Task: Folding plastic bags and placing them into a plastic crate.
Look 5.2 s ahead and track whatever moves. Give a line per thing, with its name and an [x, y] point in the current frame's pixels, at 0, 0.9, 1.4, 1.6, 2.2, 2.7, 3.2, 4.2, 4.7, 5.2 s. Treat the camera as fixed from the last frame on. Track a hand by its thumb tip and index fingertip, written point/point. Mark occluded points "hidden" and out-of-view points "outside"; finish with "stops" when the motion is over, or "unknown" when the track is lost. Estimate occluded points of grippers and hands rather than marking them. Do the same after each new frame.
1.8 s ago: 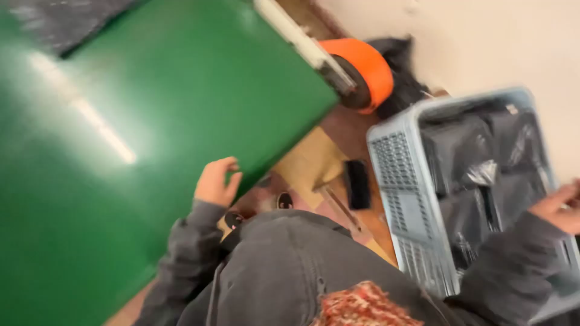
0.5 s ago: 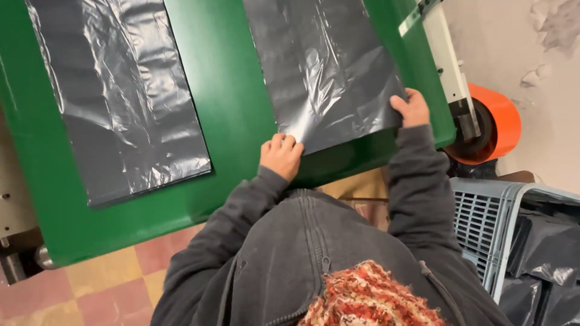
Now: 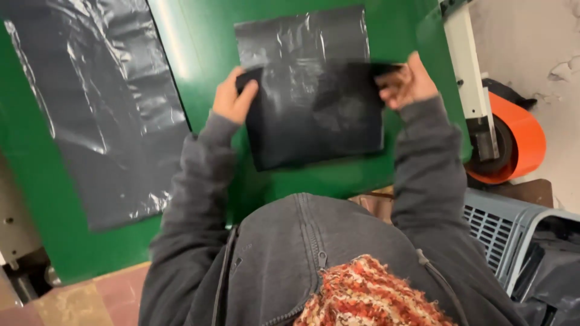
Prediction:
dark gray plastic bag: [313, 100] [315, 107] [316, 123] [317, 127] [345, 126] [334, 115] stops
dark gray plastic bag: [100, 104] [100, 104] [100, 104] [100, 104] [100, 104] [31, 147] [86, 163] [128, 72] [93, 114] [139, 150]
left hand: [254, 84]/[251, 78] [237, 79]/[276, 78] [282, 158]/[277, 141] [299, 167]/[296, 162] [304, 134]/[292, 128] [159, 203]/[140, 184] [128, 225]/[126, 216] [118, 59]/[104, 54] [82, 138]/[58, 116] [155, 152]/[168, 155]
right hand: [417, 56]/[394, 68] [362, 84]/[358, 74] [355, 142]/[348, 126] [316, 171]/[307, 151] [367, 155]/[369, 148] [174, 209]/[150, 181] [227, 193]/[224, 186] [188, 32]/[188, 15] [200, 115]/[188, 111] [199, 177]/[189, 169]

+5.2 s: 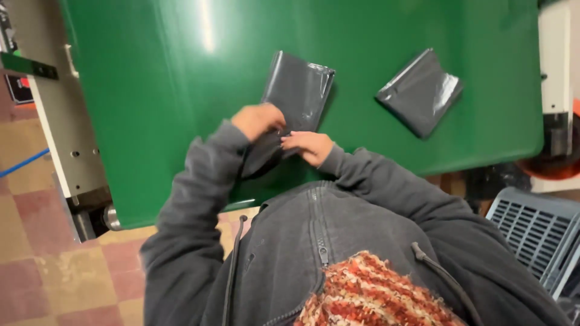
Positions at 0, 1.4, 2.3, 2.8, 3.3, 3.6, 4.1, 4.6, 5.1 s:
dark gray plastic bag: [420, 93] [411, 115] outside outside hidden hidden hidden hidden hidden
dark gray plastic bag: [290, 109] [412, 105] outside outside hidden hidden hidden hidden hidden
dark gray plastic bag: hidden hidden hidden hidden hidden hidden outside [451, 65] [466, 62]
left hand: [272, 117]/[277, 123] [420, 93]/[407, 81] [522, 189]/[528, 182] [475, 185]/[481, 181] [468, 166]/[470, 161] [449, 155]/[450, 151] [402, 139]/[392, 150] [431, 159]/[436, 127] [426, 141]/[427, 137]
right hand: [297, 148]/[288, 140] [453, 106]/[481, 73] outside outside unknown

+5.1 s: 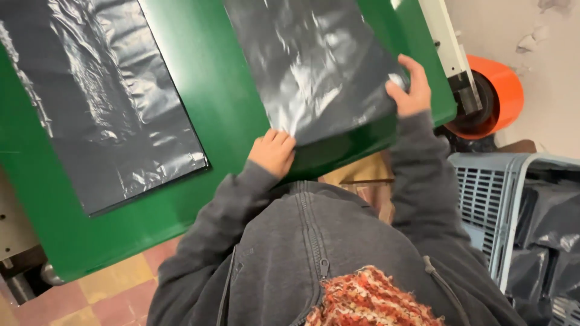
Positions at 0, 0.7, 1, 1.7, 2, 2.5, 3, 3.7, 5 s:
dark gray plastic bag: [313, 62] [283, 46] [284, 51] [290, 73] [294, 73] [318, 76] [324, 83] [314, 84] [314, 84]
dark gray plastic bag: [104, 95] [104, 95] [104, 95] [104, 95] [104, 95] [104, 95] [104, 95] outside [58, 65]
left hand: [290, 150]/[289, 145] outside outside [221, 68]/[212, 57] [256, 113]/[250, 88] [289, 71]/[288, 85] [236, 127]/[213, 106] [130, 182]/[110, 166] [79, 71]/[79, 65]
right hand: [391, 87]/[399, 68] outside outside [342, 74]/[333, 66] [343, 87]/[337, 76] [327, 112]/[323, 107] [317, 112]/[323, 98] [136, 165]/[132, 159] [117, 17]/[113, 3]

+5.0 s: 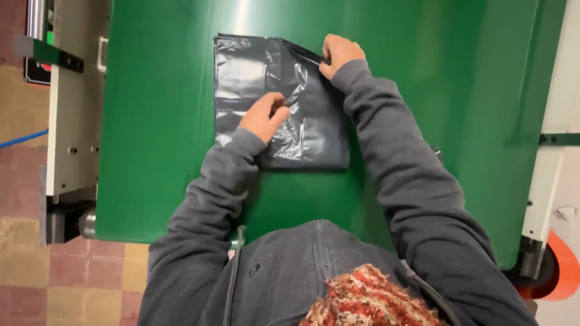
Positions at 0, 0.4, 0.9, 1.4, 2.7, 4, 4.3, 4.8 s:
dark gray plastic bag: [420, 174] [420, 174] [420, 174] [420, 174] [385, 183] hidden hidden hidden
dark gray plastic bag: [283, 103] [288, 140] [302, 159] [314, 151] [458, 211] hidden hidden hidden
left hand: [282, 106]/[278, 97] [211, 119]/[227, 107] [257, 181]/[256, 176] [286, 134]/[269, 141] [435, 189]/[442, 176] [416, 253]/[423, 243] [423, 249]/[428, 239] [401, 226]/[401, 221]
right hand: [324, 71]/[329, 61] [329, 160]/[325, 155] [299, 197]/[290, 180] [324, 164]/[321, 158] [444, 196]/[480, 175] outside unknown

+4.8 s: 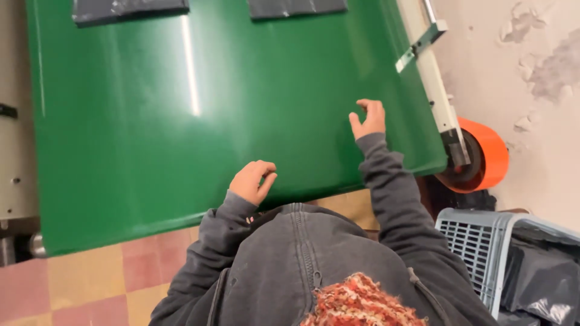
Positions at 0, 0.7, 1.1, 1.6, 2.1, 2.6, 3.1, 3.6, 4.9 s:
dark gray plastic bag: [297, 7] [322, 91] [326, 96] [307, 122] [301, 102] [303, 117] [310, 117] [336, 132] [337, 122]
dark gray plastic bag: [130, 9] [130, 9] [130, 9] [130, 9] [130, 9] [130, 9] [130, 9] [130, 9] [108, 123]
left hand: [274, 175]/[273, 170] [311, 183]/[309, 150] [317, 168]/[310, 152] [252, 128]/[249, 123] [253, 58]/[241, 52] [234, 85]/[270, 90] [281, 150]/[275, 129] [316, 113]/[313, 130] [170, 186]/[162, 176]
right hand: [352, 115]/[360, 104] [365, 133]/[391, 125] [378, 122]/[388, 114] [394, 110]/[370, 117] [341, 48]/[355, 21] [344, 84]/[343, 78] [346, 137]/[340, 124] [343, 154]/[339, 147] [203, 170]/[194, 167]

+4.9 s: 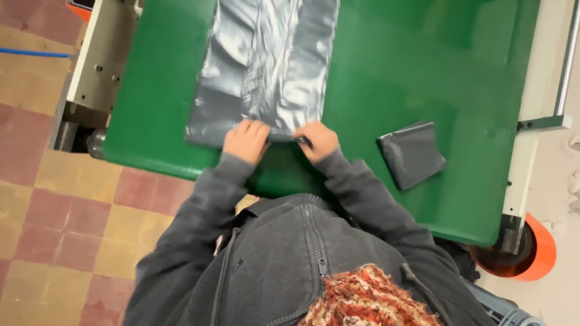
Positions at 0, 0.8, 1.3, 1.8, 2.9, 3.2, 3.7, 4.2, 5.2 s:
dark gray plastic bag: [412, 155] [412, 155] [412, 155] [412, 155] [399, 134] [393, 134] [369, 152] outside hidden
dark gray plastic bag: [267, 63] [317, 25] outside [320, 44] [486, 117] [475, 126] [534, 211] outside hidden
left hand: [266, 143]/[265, 131] outside [250, 11]/[279, 33] [255, 113]/[254, 100] [419, 101]/[410, 91] [413, 108]/[402, 99] [427, 158]/[435, 149] [478, 245]/[488, 232] [423, 206]/[430, 195]
right hand: [302, 140]/[298, 134] [354, 9]/outside [354, 23]/[357, 9] [328, 111]/[321, 94] [442, 131]/[472, 131] [434, 135]/[464, 131] [433, 162]/[457, 141] outside outside

